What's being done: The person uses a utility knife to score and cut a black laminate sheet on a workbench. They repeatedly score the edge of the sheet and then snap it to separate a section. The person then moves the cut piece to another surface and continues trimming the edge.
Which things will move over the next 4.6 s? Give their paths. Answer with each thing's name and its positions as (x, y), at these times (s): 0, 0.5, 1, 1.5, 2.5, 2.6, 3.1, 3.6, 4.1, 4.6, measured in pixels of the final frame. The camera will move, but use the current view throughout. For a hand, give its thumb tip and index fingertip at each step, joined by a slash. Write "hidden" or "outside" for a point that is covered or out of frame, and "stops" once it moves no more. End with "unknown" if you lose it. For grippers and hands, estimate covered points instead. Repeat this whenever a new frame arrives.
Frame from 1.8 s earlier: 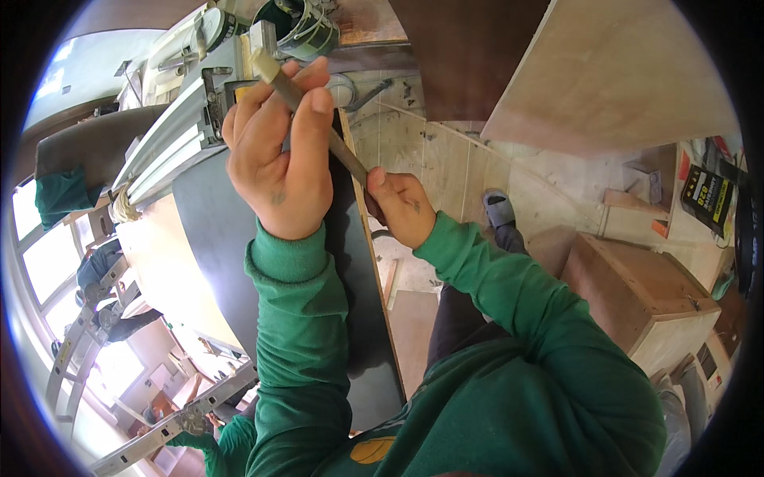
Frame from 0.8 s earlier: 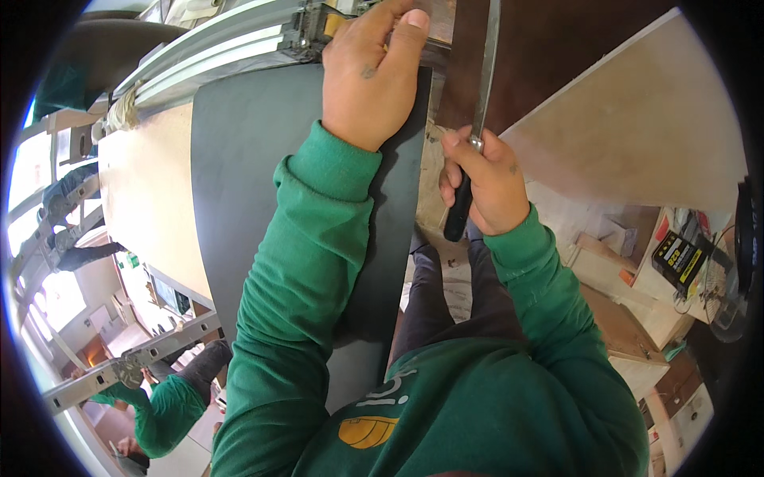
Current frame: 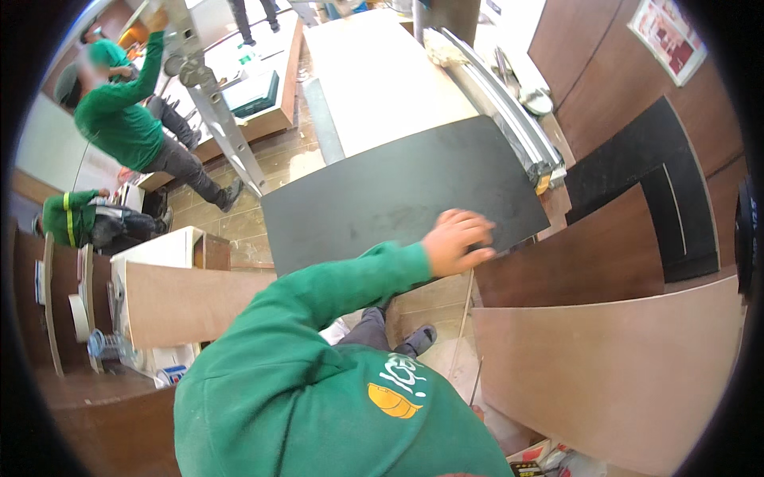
black laminated plywood panel: (400, 197) (400, 197) (400, 197) (400, 197) (400, 197) (400, 197) (400, 197) (400, 197) (400, 197) (412, 206)
flat metal file with black handle: hidden hidden hidden (480, 397) (446, 415) (447, 418) (501, 384) (515, 376) (529, 366) (546, 353)
left hand: (489, 257)/(485, 244) (371, 303)/(365, 310) (416, 395)/(438, 386) unknown
right hand: (464, 402)/(465, 404) (483, 361)/(482, 364) (494, 371)/(492, 375) (468, 407)/(463, 409) (429, 423)/(428, 425) (425, 425)/(425, 428) (485, 397)/(484, 402) (488, 381)/(490, 385) (497, 361)/(499, 365) (516, 362)/(516, 365)

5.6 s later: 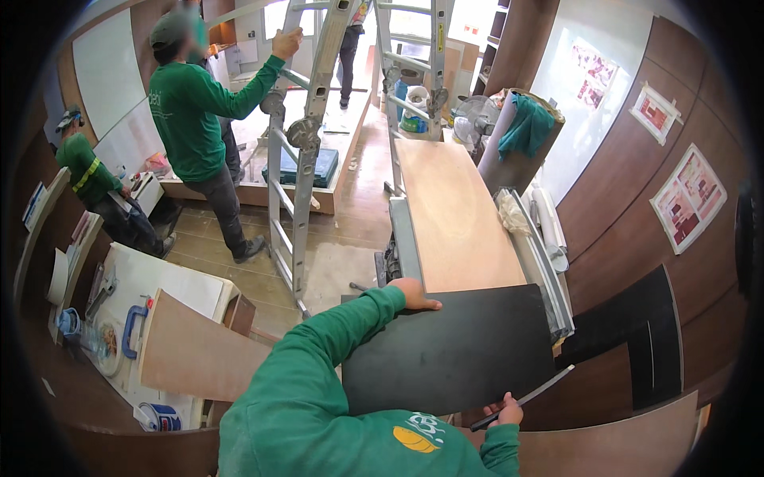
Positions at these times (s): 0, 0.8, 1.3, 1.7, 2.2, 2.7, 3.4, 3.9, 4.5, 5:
black laminated plywood panel: (448, 349) (543, 357) (575, 453) outside hidden hidden hidden hidden hidden hidden
flat metal file with black handle: (528, 397) (531, 439) outside outside outside outside outside outside stops
left hand: (440, 308)/(414, 298) (491, 308)/(488, 292) (573, 450)/(578, 435) outside unknown
right hand: (509, 393)/(506, 396) (528, 423)/(521, 421) outside outside outside outside outside outside stops

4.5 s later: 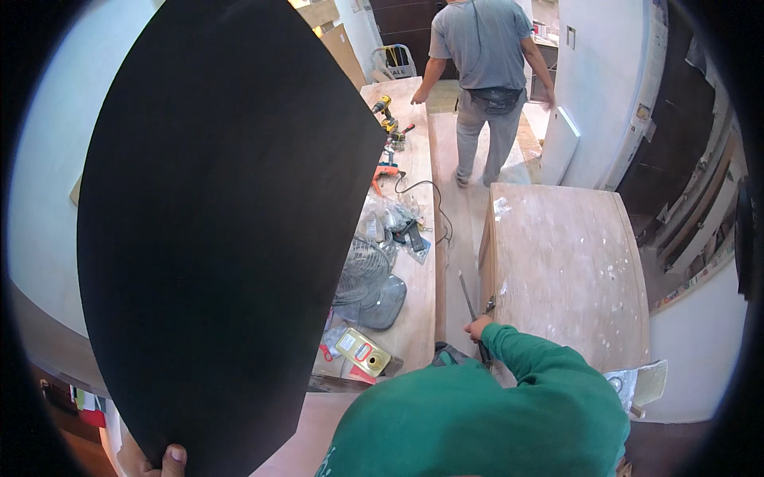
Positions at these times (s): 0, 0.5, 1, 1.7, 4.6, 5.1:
black laminated plywood panel: (215, 238) (250, 266) (271, 281) (259, 286) (361, 73) (355, 90)
flat metal file with black handle: (472, 311) (467, 311) (464, 308) (472, 308) (487, 186) (489, 187)
left hand: (178, 447)/(154, 409) (203, 464)/(189, 439) (212, 468)/(207, 456) (206, 467)/(196, 449) (301, 41)/(286, 39) (319, 59)/(307, 60)
right hand: (464, 328)/(469, 329) (460, 327)/(471, 330) (464, 329)/(469, 331) (464, 326)/(471, 333) (482, 194)/(486, 201) (484, 193)/(490, 203)

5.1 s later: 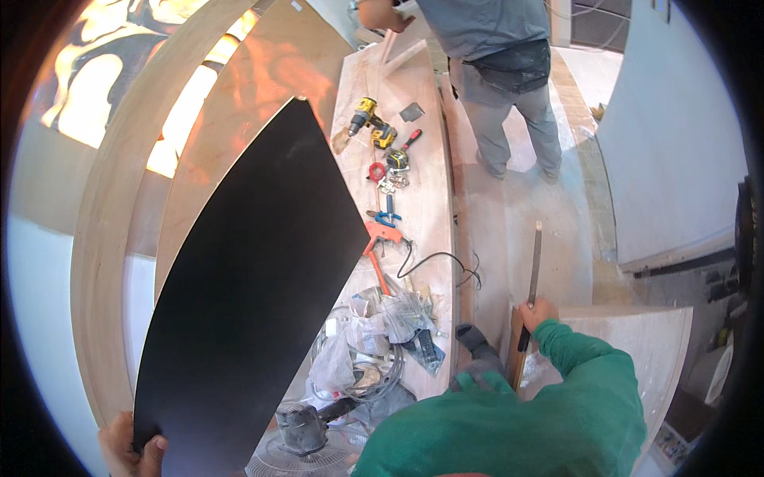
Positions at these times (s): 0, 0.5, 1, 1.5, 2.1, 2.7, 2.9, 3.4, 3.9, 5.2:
black laminated plywood panel: (251, 298) (257, 332) (321, 371) (311, 285) (294, 244) (323, 227) (345, 190) (367, 125) (369, 134) (397, 125)
flat metal file with black handle: (532, 286) (528, 288) (529, 282) (528, 264) (516, 245) (543, 237) (533, 211) (507, 157) (506, 158) (498, 121)
left hand: (158, 440)/(146, 414) (179, 470)/(164, 451) (218, 468)/(192, 461) (230, 393)/(202, 391) (216, 349)/(194, 350) (240, 316)/(214, 313) (267, 272)/(238, 270) (331, 181)/(308, 184) (361, 197)/(342, 203) (404, 159)/(395, 163)
right hand: (523, 304)/(529, 311) (520, 304)/(527, 309) (521, 296)/(527, 299) (517, 283)/(517, 282) (528, 269)/(526, 268) (554, 254)/(555, 255) (548, 227)/(550, 229) (529, 164)/(526, 169) (524, 167)/(525, 169) (515, 129)/(517, 127)

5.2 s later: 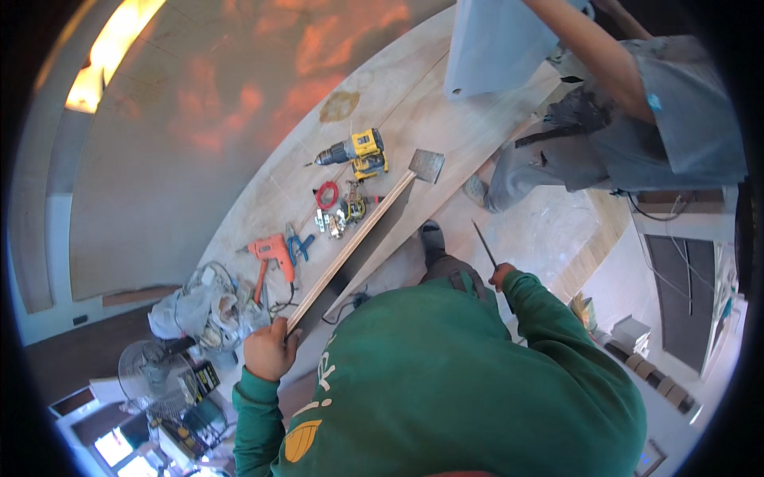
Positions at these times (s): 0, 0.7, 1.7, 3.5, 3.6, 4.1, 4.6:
black laminated plywood panel: (352, 250) (418, 219) (419, 188) (429, 189) (427, 190) (435, 183) (431, 189)
flat metal file with black handle: (492, 258) (525, 247) (532, 215) (503, 225) (501, 225) (508, 227) (508, 231)
left hand: (298, 334)/(286, 332) (399, 246)/(390, 236) (406, 211)/(398, 205) (394, 221)/(381, 218) stops
right hand: (489, 285)/(495, 282) (523, 266)/(527, 272) (534, 239)/(534, 242) (509, 254)/(512, 255) stops

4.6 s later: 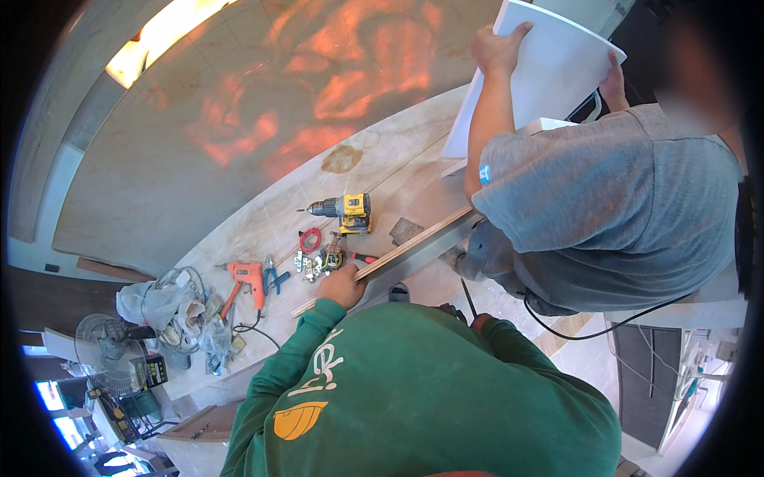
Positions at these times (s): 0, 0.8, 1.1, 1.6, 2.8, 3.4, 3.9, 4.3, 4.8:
black laminated plywood panel: (403, 260) (401, 256) (403, 254) (403, 255) (401, 257) (398, 259) (396, 256) (406, 248) (414, 243)
flat metal file with black handle: (473, 308) (473, 304) (473, 305) (472, 304) (476, 301) (471, 305) (464, 325) (466, 343) (478, 344)
right hand: (473, 332)/(475, 330) (470, 331)/(473, 331) (472, 333)/(475, 333) (470, 330)/(472, 332) (472, 328)/(473, 329) (467, 328)/(469, 331) (466, 346)/(468, 343) (458, 359)/(462, 363) (467, 368)/(470, 366)

